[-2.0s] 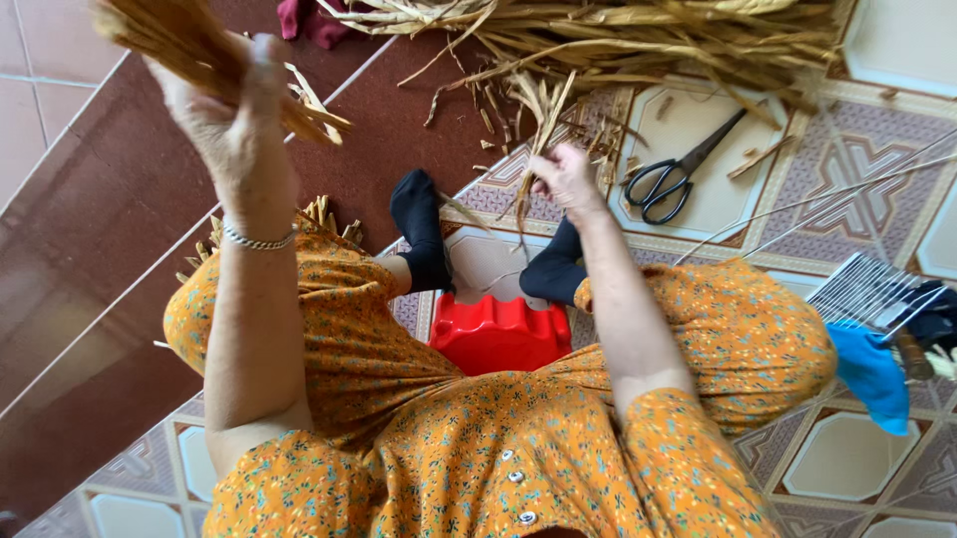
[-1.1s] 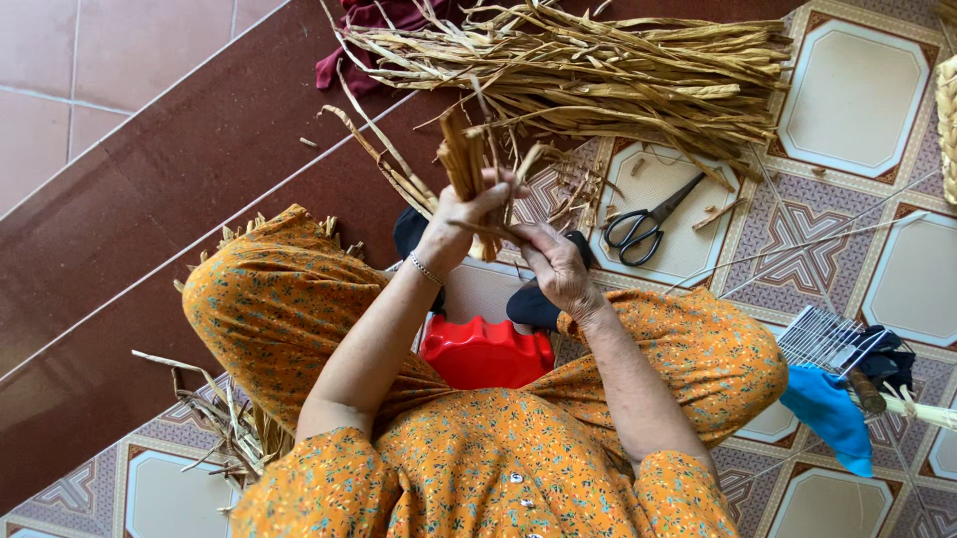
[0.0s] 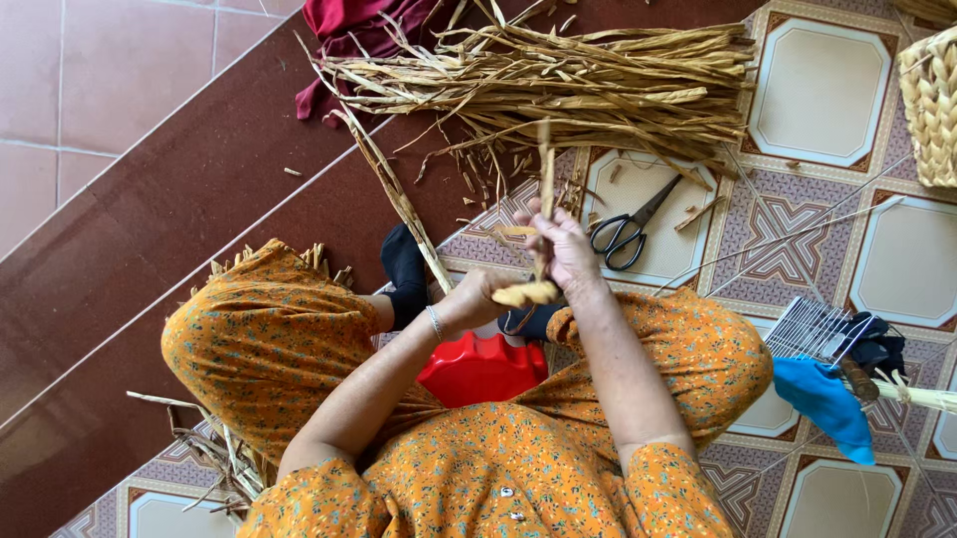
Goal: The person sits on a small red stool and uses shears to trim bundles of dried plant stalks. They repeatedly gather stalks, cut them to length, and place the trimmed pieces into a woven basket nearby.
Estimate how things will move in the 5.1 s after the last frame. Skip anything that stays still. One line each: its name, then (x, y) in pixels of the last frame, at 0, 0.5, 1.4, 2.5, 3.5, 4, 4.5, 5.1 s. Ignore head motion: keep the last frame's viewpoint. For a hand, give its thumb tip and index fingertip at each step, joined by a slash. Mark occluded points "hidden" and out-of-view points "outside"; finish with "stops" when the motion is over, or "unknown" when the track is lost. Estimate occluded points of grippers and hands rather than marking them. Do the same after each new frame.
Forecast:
bundle of dried stalks: (501, 293) (464, 236) (454, 206) (377, 175) (371, 171) (201, 149) (439, 186) (488, 218)
left hand: (524, 303)/(536, 288) (490, 224)/(498, 231) (477, 186)/(474, 180) (379, 139)/(389, 138) (390, 150)/(376, 141) (118, 114)/(145, 104) (463, 169)/(480, 168) (521, 219)/(530, 223)
right hand: (537, 213)/(529, 202) (561, 217)/(550, 206) (539, 213)/(532, 212) (663, 165)/(629, 153) (550, 186)/(545, 193) (542, 246)/(533, 233) (505, 217)/(510, 204) (530, 166)/(502, 116)

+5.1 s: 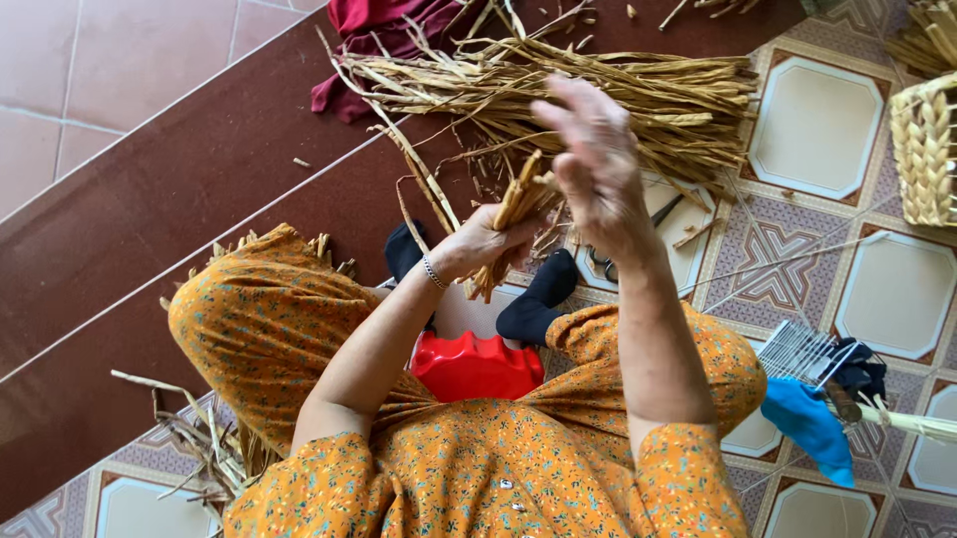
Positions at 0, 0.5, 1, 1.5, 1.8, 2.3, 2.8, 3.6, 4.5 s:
black shears: (655, 220) (655, 220) (655, 220) (655, 220) (692, 209) (705, 205) hidden (569, 259) (648, 202)
bundle of dried stalks: (505, 224) (507, 200) (547, 214) (526, 217) (524, 213) (511, 202) (495, 199) (492, 202) (522, 232)
left hand: (537, 227)/(544, 232) (538, 215)/(518, 186) (553, 220)/(556, 233) (544, 217)/(543, 206) (535, 217)/(537, 211) (525, 202)/(528, 194) (509, 195)/(511, 189) (508, 200)/(511, 191) (536, 227)/(535, 217)
right hand: (568, 167)/(542, 122) (544, 211)/(571, 164) (575, 200)/(576, 193) (609, 231)/(619, 238) (612, 273)/(636, 270) (645, 235)/(640, 252) (550, 255)/(546, 225) (542, 267)/(540, 242) (553, 238)/(564, 223)

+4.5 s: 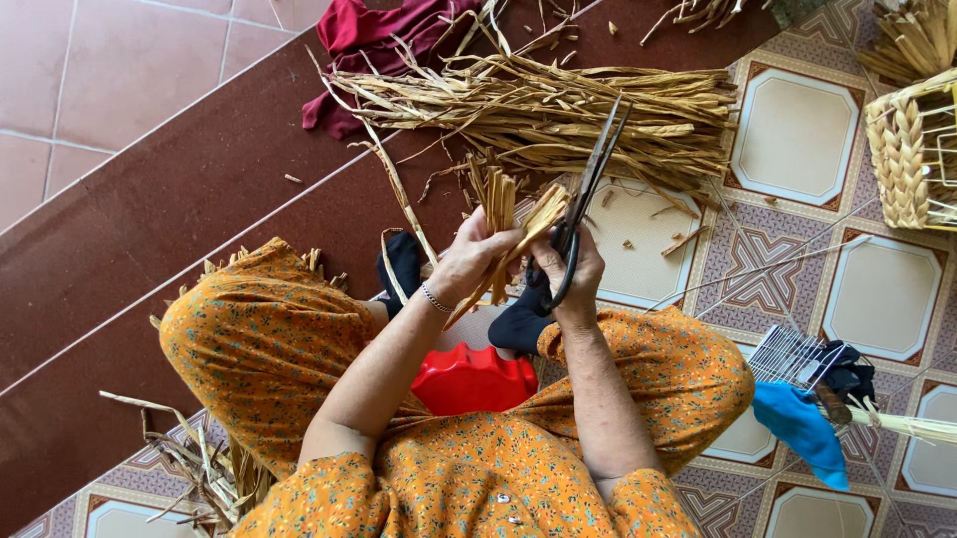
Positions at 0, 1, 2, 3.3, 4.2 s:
black shears: (577, 209) (583, 215) (538, 249) (586, 245) (571, 264)
bundle of dried stalks: (505, 236) (505, 245) (472, 213) (431, 76) (376, 117)
left hand: (518, 230)/(518, 220) (525, 243)/(533, 251) (494, 199)/(500, 198) (473, 20)/outside (217, 45)/(242, 60)
right hand: (536, 241)/(547, 226) (528, 249)/(554, 224) (539, 283)/(525, 242) (555, 266)/(584, 245) (559, 185)/(548, 169)

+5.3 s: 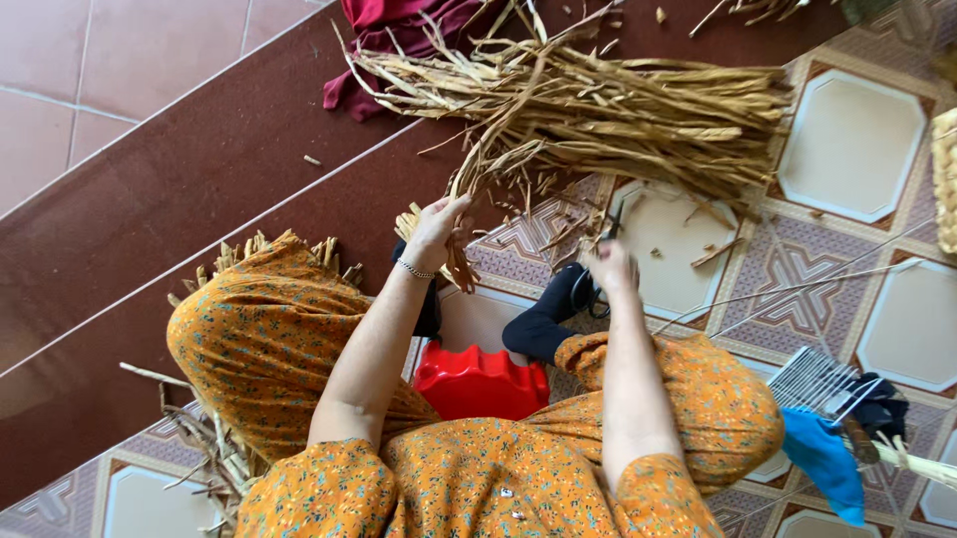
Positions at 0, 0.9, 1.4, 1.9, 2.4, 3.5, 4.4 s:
black shears: (609, 247) (614, 249) (518, 273) (529, 270) (553, 261) (556, 263) (584, 236)
bundle of dried stalks: (461, 194) (451, 167) (457, 176) (466, 185) (470, 185) (475, 184) (479, 214)
left hand: (465, 198)/(470, 206) (459, 178)/(452, 185) (469, 193)/(463, 194) (475, 204)/(467, 206) (481, 205)/(483, 201) (483, 194)/(488, 193) (471, 221)/(474, 226)
right hand: (583, 253)/(602, 251) (620, 249)/(600, 247) (535, 290)/(506, 274) (541, 272)/(519, 284) (539, 281)/(549, 244) (547, 279)/(544, 257) (610, 255)/(569, 231)

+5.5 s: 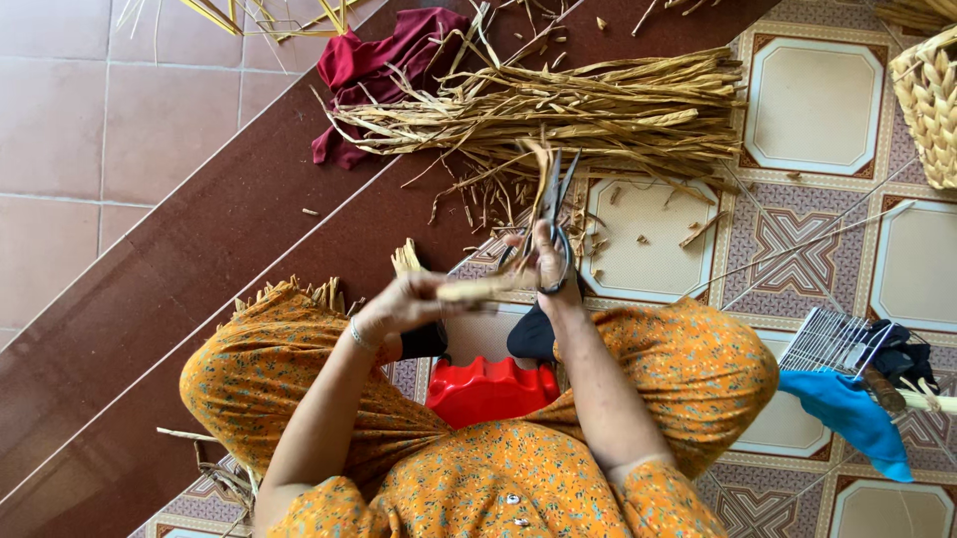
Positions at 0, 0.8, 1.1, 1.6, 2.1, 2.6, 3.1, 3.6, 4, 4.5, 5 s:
black shears: (547, 224) (502, 244) (507, 258) (510, 258) (516, 265) (565, 238) (577, 242) (579, 234) (586, 239) (613, 228) (609, 234)
bundle of dried stalks: (456, 287) (456, 255) (458, 249) (424, 245) (401, 257) (418, 221) (295, 154) outside outside (238, 410) (238, 410)
left hand: (460, 310)/(474, 286) (485, 231)/(489, 220) (474, 228)/(479, 231) (445, 222)/(457, 213) (431, 232)/(439, 243) (441, 216)/(416, 180) (323, 147)/(310, 125) outside/(49, 402) (248, 478)/(270, 465) (264, 457)/(306, 458) (330, 210)/(333, 193)
right hand: (543, 224)/(527, 231) (490, 274)/(485, 260) (503, 266)/(500, 239) (534, 278)/(506, 246) (530, 272)/(501, 255) (574, 231)/(546, 238) (591, 228)/(565, 233) (598, 208)/(573, 225) (607, 209)/(585, 227) (609, 212)/(608, 222) (591, 228)/(609, 235)

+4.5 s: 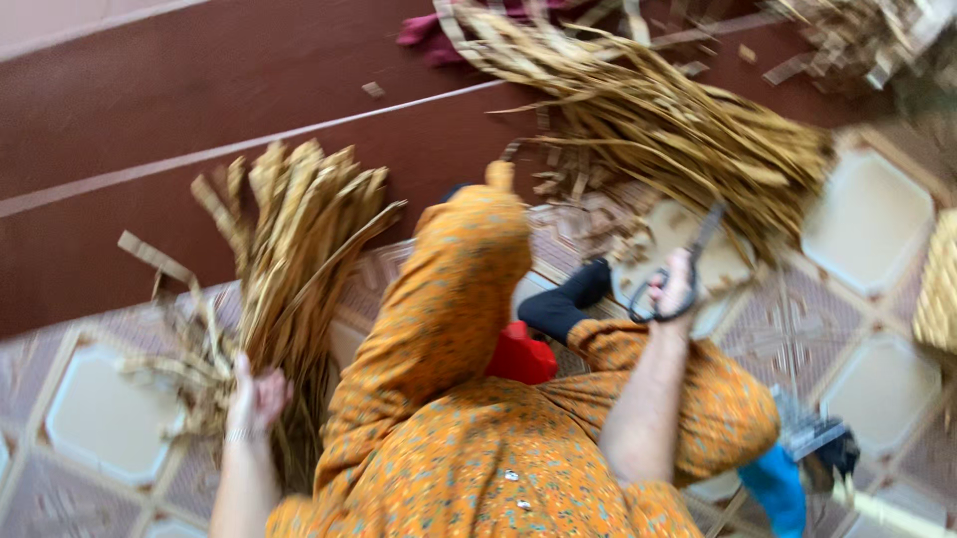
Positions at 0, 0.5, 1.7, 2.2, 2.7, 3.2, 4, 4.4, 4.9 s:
black shears: (680, 269) (663, 272) (609, 288) (609, 288) (609, 288) (609, 288) (609, 288) (609, 288) hidden
bundle of dried stalks: hidden hidden (722, 150) (828, 185) (681, 179) (675, 184) (654, 180) (648, 181) (636, 163)
left hand: (238, 341)/(277, 358) (445, 127)/(453, 111) (671, 167)/(675, 153) (680, 247)/(709, 198) (706, 124)/(723, 105) (687, 142)/(704, 116) (655, 90)/(685, 92) (620, 57)/(652, 59) (639, 63)/(640, 91)
right hand: (681, 253)/(671, 261) (647, 259)/(657, 272) (701, 225)/(668, 218) (797, 185)/(810, 151) (658, 221)/(657, 197) (663, 223)/(665, 199) (640, 229)/(643, 213) stops

